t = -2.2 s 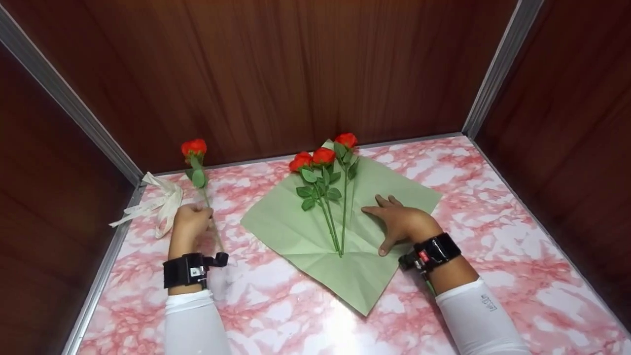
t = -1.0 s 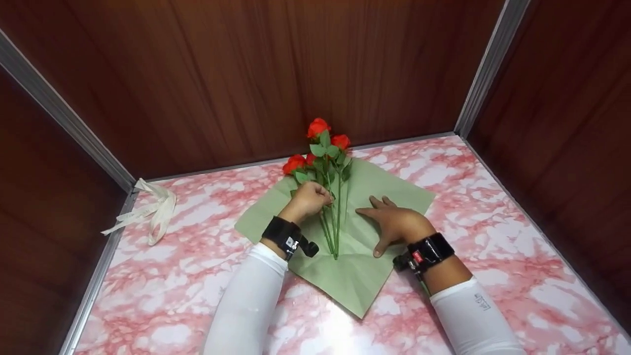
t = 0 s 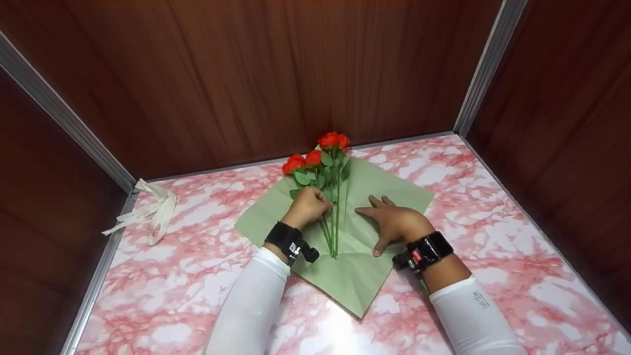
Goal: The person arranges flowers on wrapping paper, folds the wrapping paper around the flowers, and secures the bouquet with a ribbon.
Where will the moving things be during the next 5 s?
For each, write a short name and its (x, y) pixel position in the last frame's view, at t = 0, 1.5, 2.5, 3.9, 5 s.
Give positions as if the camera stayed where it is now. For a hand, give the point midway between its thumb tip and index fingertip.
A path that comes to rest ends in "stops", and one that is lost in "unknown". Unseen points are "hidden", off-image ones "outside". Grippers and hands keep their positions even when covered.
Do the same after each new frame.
green and tan wrapping paper: (336, 228) (336, 228) (333, 230) (332, 213) (332, 212)
left hand: (333, 203) (304, 256) (309, 259) (297, 247) (297, 244)

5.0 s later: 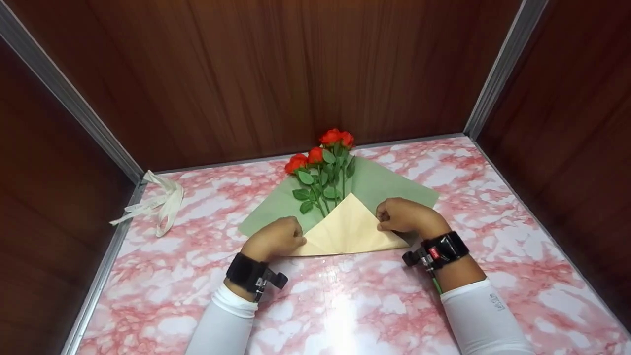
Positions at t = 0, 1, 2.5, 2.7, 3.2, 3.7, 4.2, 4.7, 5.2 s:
left hand: (304, 241) (304, 243) (366, 238) (372, 239) (372, 240) (358, 235) (338, 228) (313, 227) (295, 229)
right hand: (386, 225) (397, 240) stops

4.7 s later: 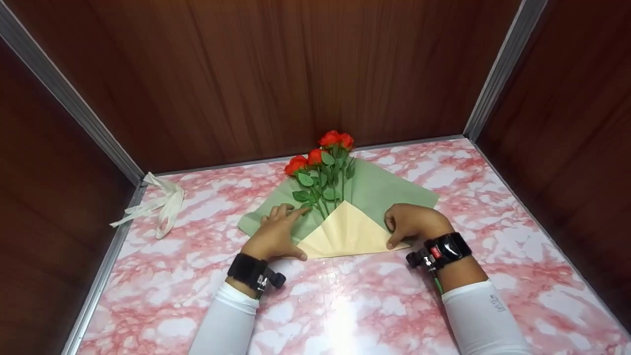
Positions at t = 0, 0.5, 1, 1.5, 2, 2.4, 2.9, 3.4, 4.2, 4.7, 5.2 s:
left hand: (313, 228) (295, 230) (293, 231) (284, 229) (259, 207) (261, 217) (262, 196) (283, 218) (306, 245) (315, 233) (314, 232)
right hand: (399, 238) (399, 238) (404, 239) (401, 238) (371, 232) (361, 235) (351, 242) (348, 249) (349, 249) (354, 255) (356, 256)

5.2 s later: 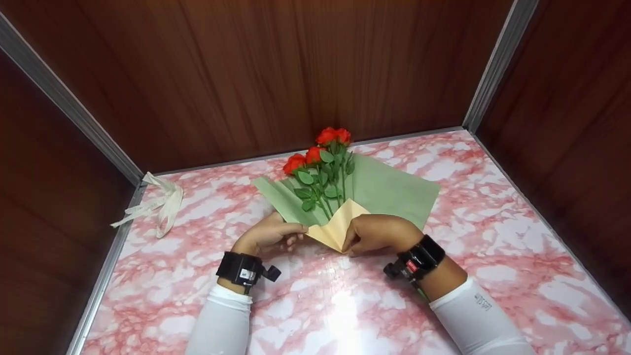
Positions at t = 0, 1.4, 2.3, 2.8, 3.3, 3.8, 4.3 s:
left hand: (312, 228) (348, 221) (350, 224) (343, 218) (339, 217) (342, 231) (344, 234)
right hand: (354, 251) (365, 238) (351, 224) (353, 227) (347, 229) stops

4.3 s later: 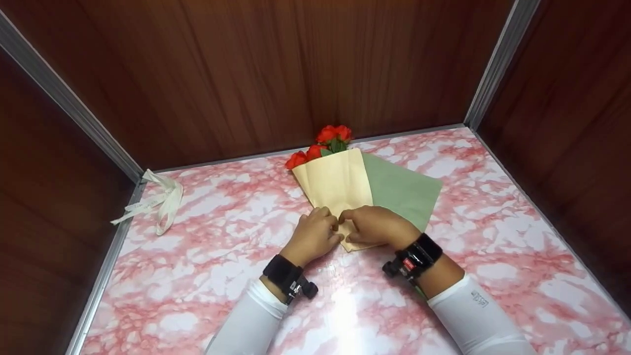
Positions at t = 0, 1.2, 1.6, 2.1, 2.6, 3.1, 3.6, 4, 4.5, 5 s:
left hand: (344, 232) (331, 216) (317, 201) (307, 184) (307, 186) (325, 212) (336, 228) (339, 231) (339, 236) (359, 228)
right hand: (349, 228) (350, 229) (350, 229) (350, 229) (350, 229) (351, 229) (351, 228) (350, 229) (351, 232) (367, 215)

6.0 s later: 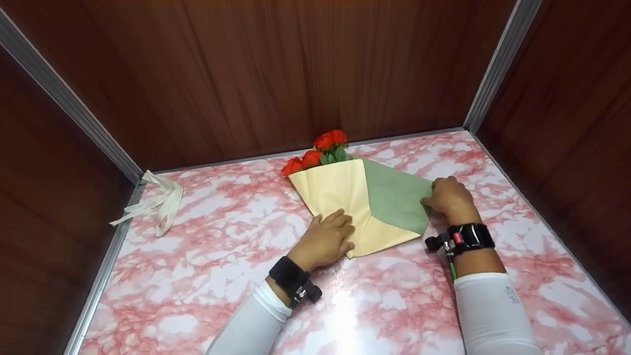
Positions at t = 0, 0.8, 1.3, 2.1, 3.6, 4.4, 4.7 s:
green and tan wrapping paper: (356, 202) (356, 202) (356, 202) (351, 196) (344, 194) (336, 193) (334, 193)
left hand: (359, 233) (359, 233) (359, 232) (355, 230) (357, 234) (336, 210) (335, 211)
right hand: (433, 193) (425, 197) (416, 201) (390, 175) (379, 172) (350, 186) (345, 193)

